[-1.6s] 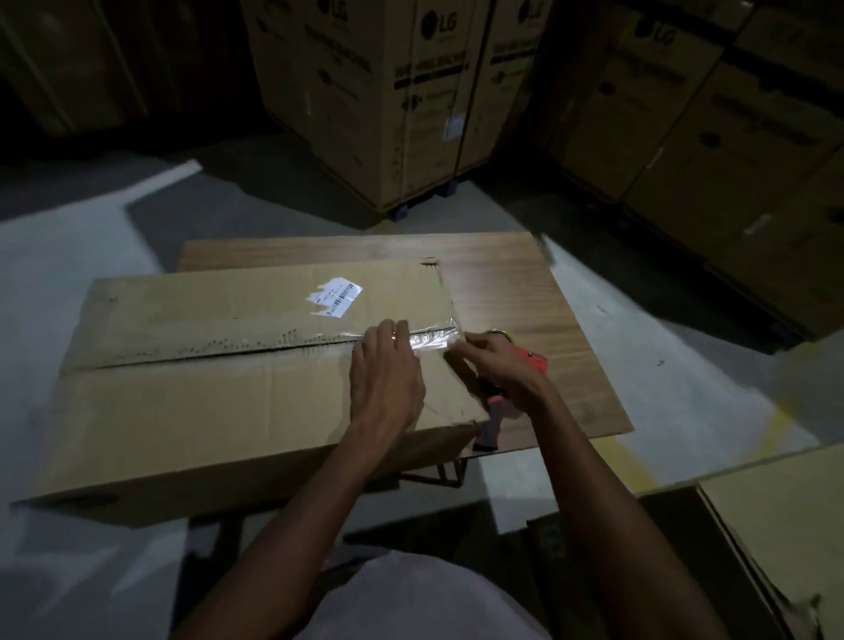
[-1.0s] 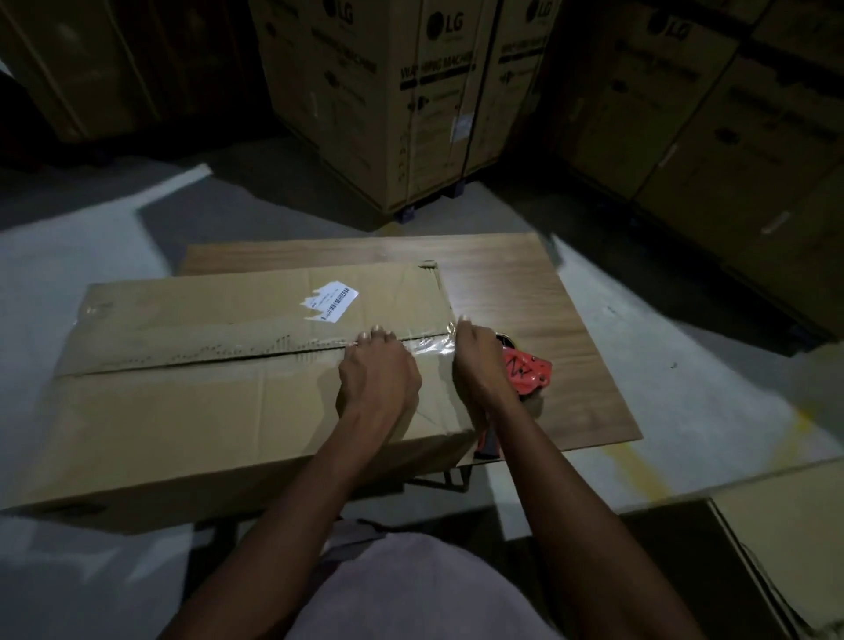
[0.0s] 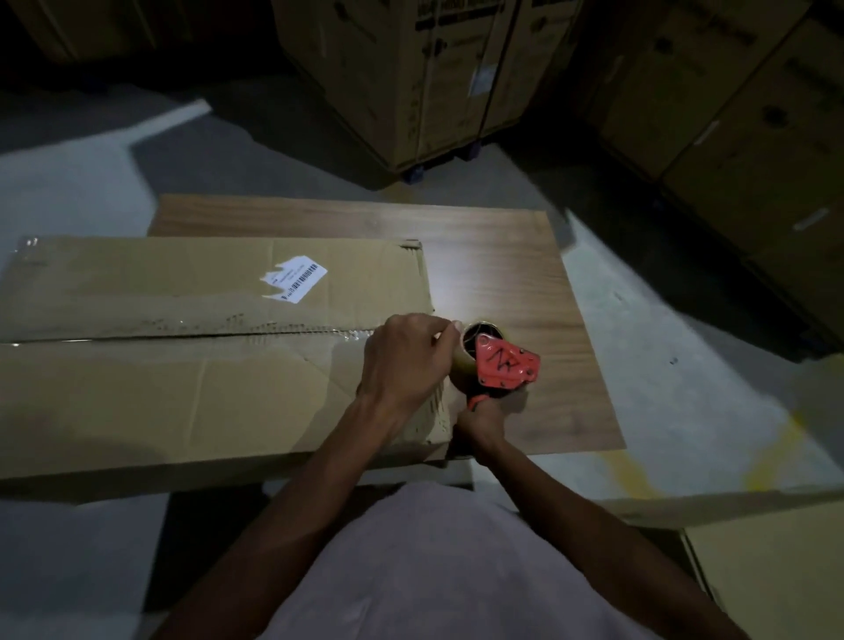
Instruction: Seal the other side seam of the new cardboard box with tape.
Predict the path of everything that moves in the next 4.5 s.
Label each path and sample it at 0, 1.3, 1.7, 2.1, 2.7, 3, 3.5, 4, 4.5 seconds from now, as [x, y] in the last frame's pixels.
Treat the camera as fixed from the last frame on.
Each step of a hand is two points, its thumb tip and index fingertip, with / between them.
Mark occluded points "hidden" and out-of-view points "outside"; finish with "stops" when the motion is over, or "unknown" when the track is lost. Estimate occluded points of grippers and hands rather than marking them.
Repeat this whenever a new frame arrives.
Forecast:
red tape dispenser with clear tape roll: [498, 363] [549, 316] [530, 308] [510, 280] [498, 288] [485, 285] [476, 293] [474, 297] [472, 312]
left hand: [455, 318]/[448, 338] [456, 267]/[451, 352] [438, 266]/[435, 275] [429, 235]/[433, 243] [438, 225]/[430, 224] [435, 232]/[424, 228] [433, 248]/[423, 243] [434, 241]/[417, 240] [422, 225]/[413, 241]
right hand: [463, 420]/[464, 418] [492, 360]/[496, 385] [475, 357]/[476, 375] [471, 330]/[471, 346] [459, 331]/[457, 348] [450, 327]/[448, 343] [446, 331]/[442, 346] [448, 340]/[446, 357] [446, 354]/[447, 380]

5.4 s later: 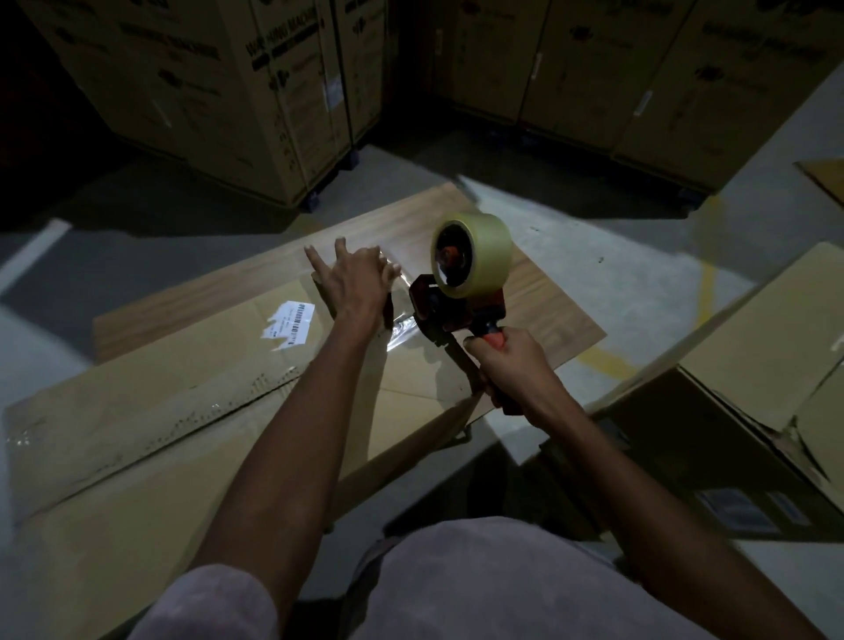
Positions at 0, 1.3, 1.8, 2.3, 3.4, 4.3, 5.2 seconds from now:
red tape dispenser with clear tape roll: [464, 294] [488, 321] [495, 326] [504, 333] [526, 352] [540, 388] [558, 412]
left hand: [395, 263]/[379, 262] [411, 288]/[398, 298] [415, 302]/[407, 303] [424, 300]/[410, 312] [439, 323]/[425, 319] [456, 348]/[449, 343] [465, 351]/[446, 342]
right hand: [467, 340]/[476, 357] [492, 374]/[499, 387] [497, 377]/[505, 390] [506, 387]/[516, 402] [521, 406]/[529, 423] [530, 447]/[534, 453] [564, 478]/[573, 488]

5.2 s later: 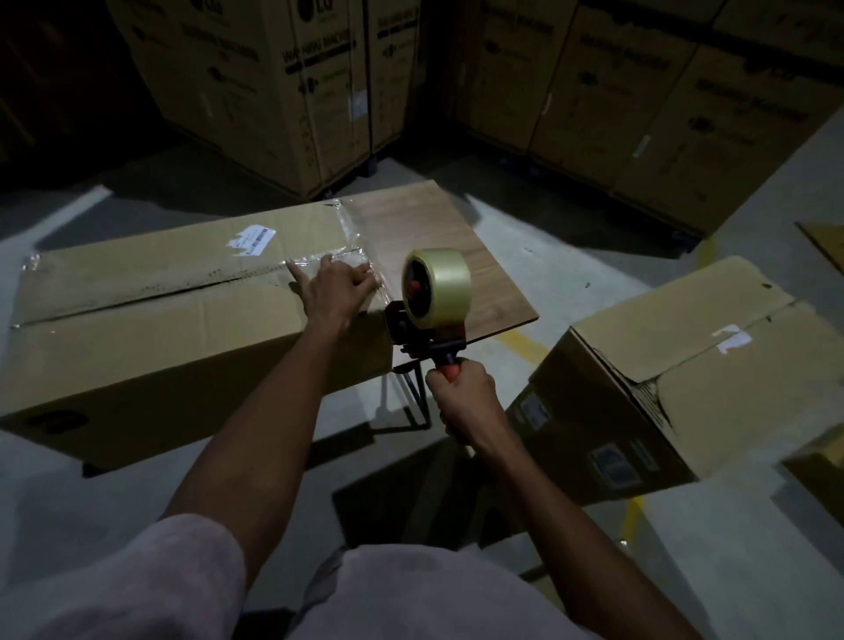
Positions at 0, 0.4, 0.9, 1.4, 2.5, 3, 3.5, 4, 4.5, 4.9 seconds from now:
red tape dispenser with clear tape roll: [433, 319] [420, 328] [418, 325] [410, 320] [438, 375] [437, 355] [449, 330] [451, 275] [415, 284] [407, 275]
left hand: [376, 274]/[367, 271] [377, 273]/[369, 274] [375, 276]/[372, 283] [371, 273]/[369, 283] [371, 272]/[366, 273] [397, 314]/[368, 274] [398, 310]/[363, 272] [399, 314]/[361, 278] [376, 321]/[358, 280] [377, 323]/[361, 270]
right hand: [430, 373]/[436, 382] [425, 380]/[430, 384] [420, 378]/[425, 380] [422, 374]/[431, 375] [450, 430]/[453, 434] [434, 408]/[438, 416] [442, 364]/[440, 385] [443, 316]/[460, 317] [421, 324]/[438, 316] [408, 309]/[407, 322]

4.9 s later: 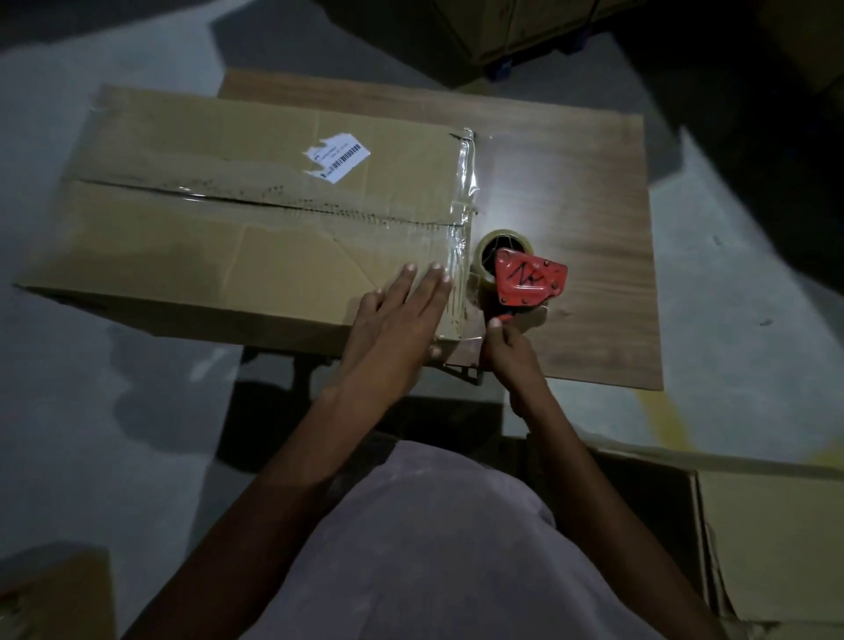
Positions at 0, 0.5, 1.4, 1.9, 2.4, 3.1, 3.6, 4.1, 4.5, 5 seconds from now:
left hand: [434, 343]/[446, 267] [430, 174]/[428, 176] [435, 156]/[425, 108] [430, 154]/[423, 107] [430, 155]/[423, 109] [429, 156]/[421, 110] [429, 158]/[421, 112] [428, 158]/[422, 111] [431, 162]/[424, 117] [430, 151]/[425, 109]
right hand: [491, 322]/[485, 330] [448, 313]/[485, 290] [453, 92]/[515, 104] [434, 102]/[463, 88] [499, 167]/[464, 180] [499, 290]/[498, 278] [491, 296]/[513, 283] [473, 240]/[480, 218] [474, 232]/[468, 259] [450, 132]/[447, 143]

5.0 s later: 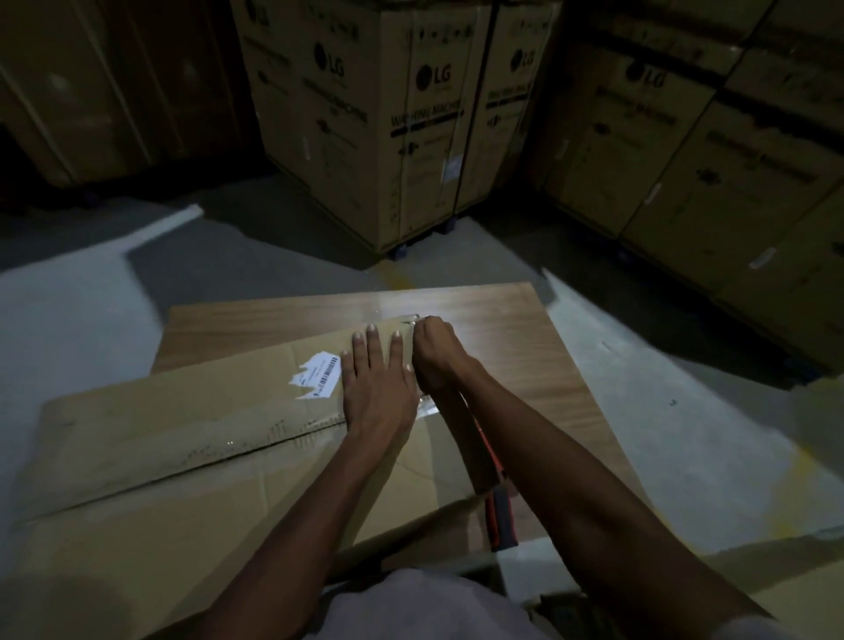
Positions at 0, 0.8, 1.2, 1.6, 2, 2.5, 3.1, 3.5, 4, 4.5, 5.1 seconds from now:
long cardboard box with white barcode label: [251, 465] [251, 465] [251, 465] [251, 465] [252, 466] [280, 460] [223, 489] [218, 575] outside outside outside
left hand: [406, 361]/[392, 328] [406, 366]/[392, 329] [409, 368]/[393, 330] [407, 366]/[392, 331] [376, 375]/[379, 351] [259, 425]/[231, 374] [99, 533]/[119, 419] outside/[26, 589] outside outside outside
right hand: [416, 341]/[416, 350] [493, 466]/[481, 442] [453, 398]/[459, 422] [409, 343]/[423, 332] [436, 436]/[460, 401] [300, 505]/[353, 455] [264, 567]/[363, 556] outside/[340, 628] outside outside outside

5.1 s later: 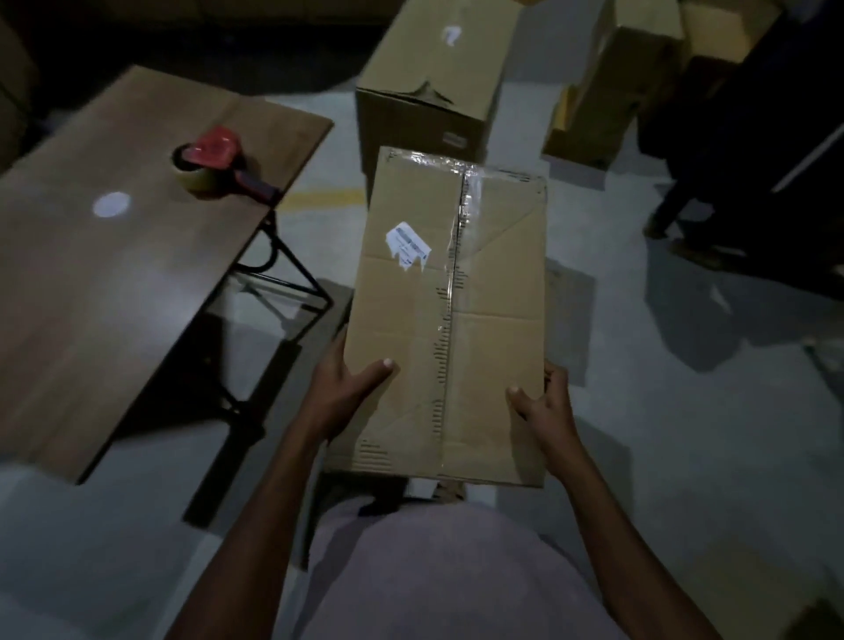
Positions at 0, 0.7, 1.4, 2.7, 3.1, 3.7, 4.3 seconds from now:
long cardboard box with white barcode label: [448, 306] [542, 292] [534, 270] [538, 272] [532, 274] stops
cardboard box with torn top flaps: [438, 73] [438, 73] [438, 73] [438, 73] [438, 73] [439, 52] [396, 51]
left hand: [390, 359]/[377, 328] [515, 282]/[497, 273] [506, 276]/[496, 270] [510, 278]/[494, 275] [509, 159]/[513, 158] [390, 74]/[352, 89] [350, 102]/[334, 109]
right hand: [513, 388]/[535, 366] [588, 315]/[606, 329] [557, 296]/[574, 300] [559, 293]/[577, 288] [548, 158]/[558, 154] [466, 96]/[492, 125] [458, 109]/[478, 100]

